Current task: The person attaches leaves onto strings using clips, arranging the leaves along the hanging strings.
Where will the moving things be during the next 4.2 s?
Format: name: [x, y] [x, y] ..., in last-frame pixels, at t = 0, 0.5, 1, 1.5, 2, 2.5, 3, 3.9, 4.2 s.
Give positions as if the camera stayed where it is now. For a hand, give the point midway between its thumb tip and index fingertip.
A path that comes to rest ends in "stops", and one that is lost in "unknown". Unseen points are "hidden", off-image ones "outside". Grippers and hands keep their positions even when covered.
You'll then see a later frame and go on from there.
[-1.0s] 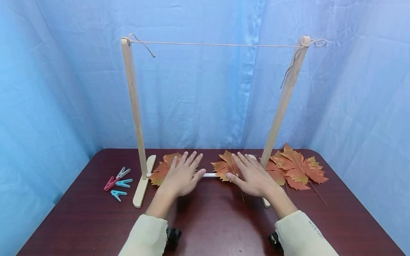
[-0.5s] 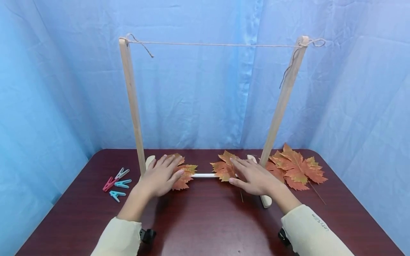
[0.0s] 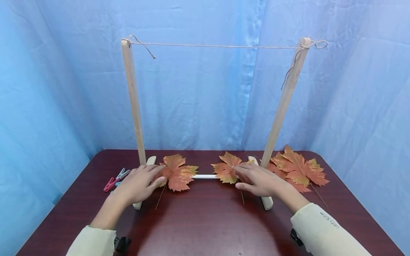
orange maple leaf: [231, 168] [231, 168] [232, 168] [230, 166] [227, 166] [236, 169] [236, 162] [241, 149] [242, 144]
turquoise clothespin: [119, 184] [122, 184] [124, 183] [125, 183] [124, 183] [126, 176] [130, 172] [157, 166] [168, 158]
left hand: [169, 172] [148, 180] [137, 180] [138, 182] [137, 182] [137, 175] [140, 172] [165, 164] [175, 154]
right hand: [237, 175] [238, 182] [239, 185] [234, 181] [228, 171] [232, 154] [240, 141] [250, 122] [254, 115]

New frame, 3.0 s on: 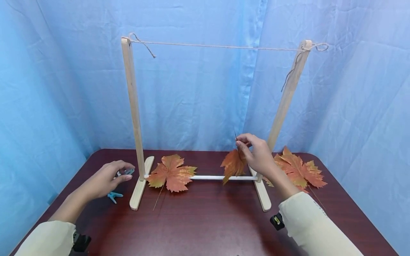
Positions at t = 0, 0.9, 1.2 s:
orange maple leaf: [236, 163] [240, 150] [242, 145]
turquoise clothespin: [127, 172] [156, 167] [167, 158]
left hand: [138, 172] [163, 164] [173, 154]
right hand: [239, 142] [249, 124] [254, 117]

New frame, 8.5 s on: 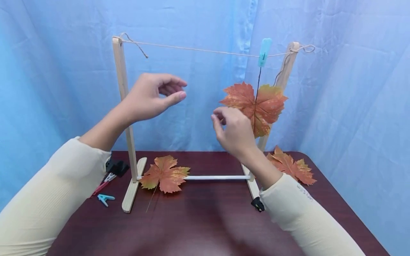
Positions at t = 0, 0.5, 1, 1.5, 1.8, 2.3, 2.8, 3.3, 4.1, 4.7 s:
orange maple leaf: [164, 174] [164, 174] [164, 174] [161, 173] [163, 172] [164, 171] [163, 170] [164, 170] [168, 172] [174, 169]
left hand: [190, 92] [164, 138] [149, 163] [129, 182] [121, 196] [114, 201] [118, 200] stops
right hand: [216, 116] [192, 147] [177, 171] [168, 183] [163, 188] [158, 193] [156, 195] [158, 198] [158, 203] [163, 197]

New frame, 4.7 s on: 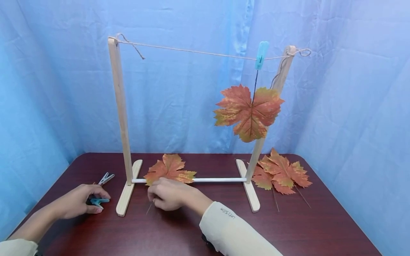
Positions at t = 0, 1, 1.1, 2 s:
orange maple leaf: [170, 171] [196, 150] [199, 148] [195, 159]
turquoise clothespin: [98, 202] [110, 182] [112, 179] [134, 131]
left hand: [112, 204] [118, 183] [120, 179] [143, 133]
right hand: [159, 199] [175, 166] [178, 162] [192, 126]

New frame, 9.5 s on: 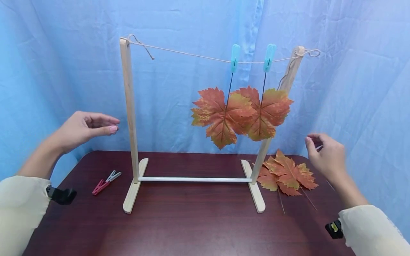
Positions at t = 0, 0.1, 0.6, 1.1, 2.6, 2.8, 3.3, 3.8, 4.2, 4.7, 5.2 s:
orange maple leaf: [292, 172] [292, 172] [292, 172] [290, 173] [281, 169] [277, 170] [274, 175] [265, 186] [255, 185] [243, 184] [225, 179]
red clothespin: [100, 187] [100, 187] [100, 187] [100, 187] [104, 183] [104, 183] [102, 180] [108, 174] [119, 170] [136, 160] [150, 145]
left hand: [122, 126] [121, 132] [111, 160] [105, 176] [113, 180] [113, 180] [111, 180] [116, 174] [128, 169] [144, 158] [158, 143]
right hand: [308, 137] [307, 144] [301, 173] [301, 188] [286, 182] [281, 181] [272, 180] [259, 175] [253, 167] [241, 164] [226, 158]

